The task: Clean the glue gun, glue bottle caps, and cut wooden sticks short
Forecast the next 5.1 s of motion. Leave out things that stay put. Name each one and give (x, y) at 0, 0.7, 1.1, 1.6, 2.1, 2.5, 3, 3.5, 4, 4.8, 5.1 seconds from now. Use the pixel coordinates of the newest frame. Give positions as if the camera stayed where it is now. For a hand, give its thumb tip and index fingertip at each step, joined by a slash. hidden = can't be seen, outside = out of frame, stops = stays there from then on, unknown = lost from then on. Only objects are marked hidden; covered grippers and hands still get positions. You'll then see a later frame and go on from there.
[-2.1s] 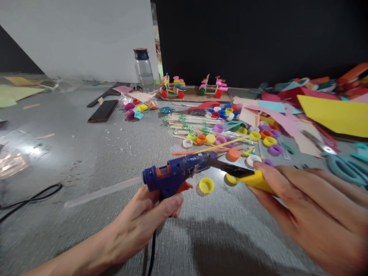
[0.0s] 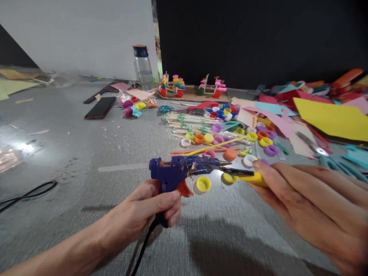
blue hot glue gun: (175, 171) (175, 173) (175, 174) (174, 173) (176, 177) (176, 176) (178, 179) (183, 182) (181, 178) (180, 175) (179, 173)
yellow utility knife: (256, 179) (256, 181) (251, 181) (255, 179) (253, 184) (256, 186) (248, 192) (253, 189) (251, 185) (245, 189) (245, 184)
left hand: (180, 191)/(178, 205) (179, 194)/(176, 214) (182, 194)/(175, 214) (180, 190)/(181, 189) (175, 195)/(181, 182) (177, 195)/(182, 184) (173, 196)/(177, 182) (176, 194)/(183, 194) (174, 192)/(177, 182) (183, 191)/(186, 184) (186, 189)/(186, 187)
right hand: (259, 195)/(261, 172) (255, 185)/(254, 167) (251, 184)/(248, 172) (257, 186)/(256, 167) (254, 191)/(248, 173) (258, 194)/(251, 175) (255, 199)/(247, 180) (257, 197)/(251, 179) (257, 191)/(251, 175) (249, 190)/(246, 175) (249, 186)/(248, 171)

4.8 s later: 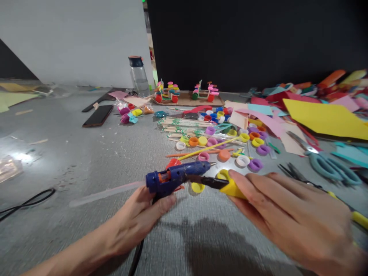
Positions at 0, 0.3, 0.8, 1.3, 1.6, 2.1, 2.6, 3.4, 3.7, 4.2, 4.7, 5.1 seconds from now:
yellow utility knife: (233, 188) (233, 183) (230, 186) (221, 191) (235, 183) (226, 189) (228, 190) (225, 191) (232, 186) (234, 184) (227, 191) (228, 190)
left hand: (177, 192)/(180, 186) (178, 190)/(181, 189) (176, 194)/(175, 202) (178, 196)/(172, 209) (177, 192)/(175, 201) (181, 196)/(183, 195) (177, 195)/(182, 183) (181, 195)/(183, 193) (182, 195)/(189, 186) (178, 196)/(180, 187) (174, 196)/(180, 184) (176, 195)/(182, 187)
right hand: (237, 189)/(233, 174) (237, 185)/(234, 171) (233, 186)/(232, 172) (226, 194)/(221, 178) (234, 188)/(231, 172) (230, 191)/(225, 177) (232, 192)/(229, 178) (232, 190)/(226, 178) (235, 189)/(230, 174) (239, 187)/(234, 171) (232, 198)/(226, 180) (231, 193)/(226, 177)

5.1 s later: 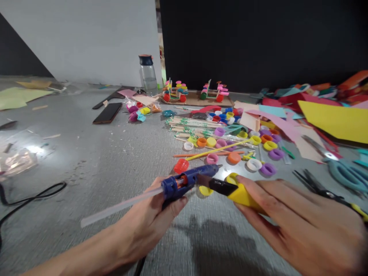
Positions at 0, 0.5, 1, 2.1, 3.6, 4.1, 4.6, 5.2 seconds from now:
blue hot glue gun: (186, 182) (186, 181) (186, 180) (185, 177) (184, 176) (185, 179) (185, 179) (183, 176)
left hand: (184, 196)/(190, 188) (187, 199)/(194, 200) (188, 198)/(194, 193) (189, 194)/(185, 202) (188, 193)/(195, 187) (190, 194)/(197, 183) (190, 196)/(197, 192) (187, 193)/(180, 209)
right hand: (245, 198)/(240, 180) (248, 199)/(244, 186) (251, 200)/(244, 188) (242, 197)/(236, 189) (239, 203)/(235, 186) (238, 206)/(233, 187) (240, 205)/(236, 187) (246, 197)/(242, 183)

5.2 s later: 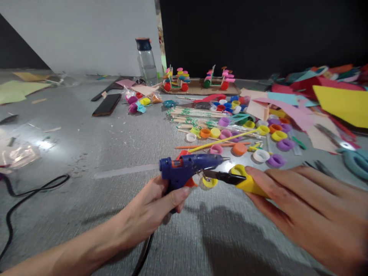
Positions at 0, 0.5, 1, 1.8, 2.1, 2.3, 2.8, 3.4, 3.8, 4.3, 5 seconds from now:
blue hot glue gun: (185, 167) (185, 168) (188, 171) (185, 168) (186, 168) (186, 169) (188, 169) (188, 170) (192, 177) (192, 179) (185, 171)
yellow utility knife: (250, 184) (248, 186) (251, 190) (247, 192) (250, 187) (249, 188) (251, 189) (253, 190) (254, 193) (258, 196) (246, 194)
left hand: (190, 185)/(183, 201) (190, 188)/(180, 210) (190, 191)/(181, 206) (190, 188)/(180, 207) (188, 191)/(179, 215) (189, 191)/(181, 215) (190, 192)/(181, 214) (190, 193)/(182, 211) (196, 197)/(195, 201) (195, 199)/(194, 205) (193, 189)/(195, 189)
right hand: (253, 189)/(249, 174) (251, 189)/(249, 178) (254, 191)/(247, 182) (248, 190)/(244, 180) (251, 189)/(246, 176) (251, 190)/(247, 177) (259, 193)/(248, 180) (254, 193)/(248, 179) (270, 203)/(252, 190) (265, 200)/(254, 187) (249, 201)/(241, 181)

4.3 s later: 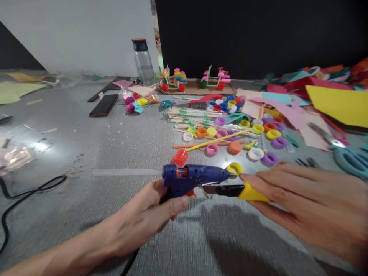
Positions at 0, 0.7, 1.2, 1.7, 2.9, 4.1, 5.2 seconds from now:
blue hot glue gun: (187, 177) (180, 169) (178, 165) (173, 162) (171, 161) (166, 157) (168, 160)
yellow utility knife: (251, 192) (239, 190) (233, 192) (223, 198) (218, 194) (229, 185) (224, 192)
left hand: (190, 196)/(189, 202) (189, 186)/(191, 187) (181, 183)/(185, 180) (175, 181)/(178, 182) (182, 180)/(185, 173) (171, 173)/(189, 193) (167, 173)/(183, 197)
right hand: (257, 195)/(247, 184) (242, 197)/(234, 179) (237, 201)/(228, 183) (223, 202)/(222, 222) (215, 199)/(221, 211) (224, 192)/(227, 197) (223, 200)/(218, 195)

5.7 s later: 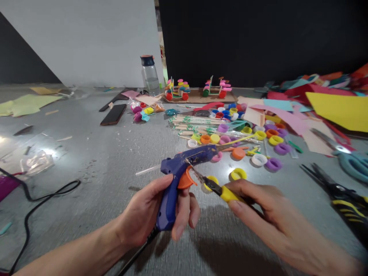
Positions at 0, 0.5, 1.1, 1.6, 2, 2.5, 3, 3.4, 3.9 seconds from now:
blue hot glue gun: (178, 166) (178, 165) (173, 156) (149, 134) (122, 129) (125, 129) (129, 129) stops
yellow utility knife: (229, 196) (229, 197) (242, 181) (251, 170) (249, 171) (280, 150) outside outside outside
left hand: (178, 176)/(194, 200) (173, 174)/(187, 199) (169, 165)/(183, 195) (147, 144)/(147, 147) (126, 133)/(123, 123) unknown
right hand: (227, 202)/(227, 205) (228, 204)/(228, 203) (242, 189)/(238, 188) (250, 179)/(246, 168) (247, 179)/(244, 170) (279, 157)/(271, 157) outside outside outside

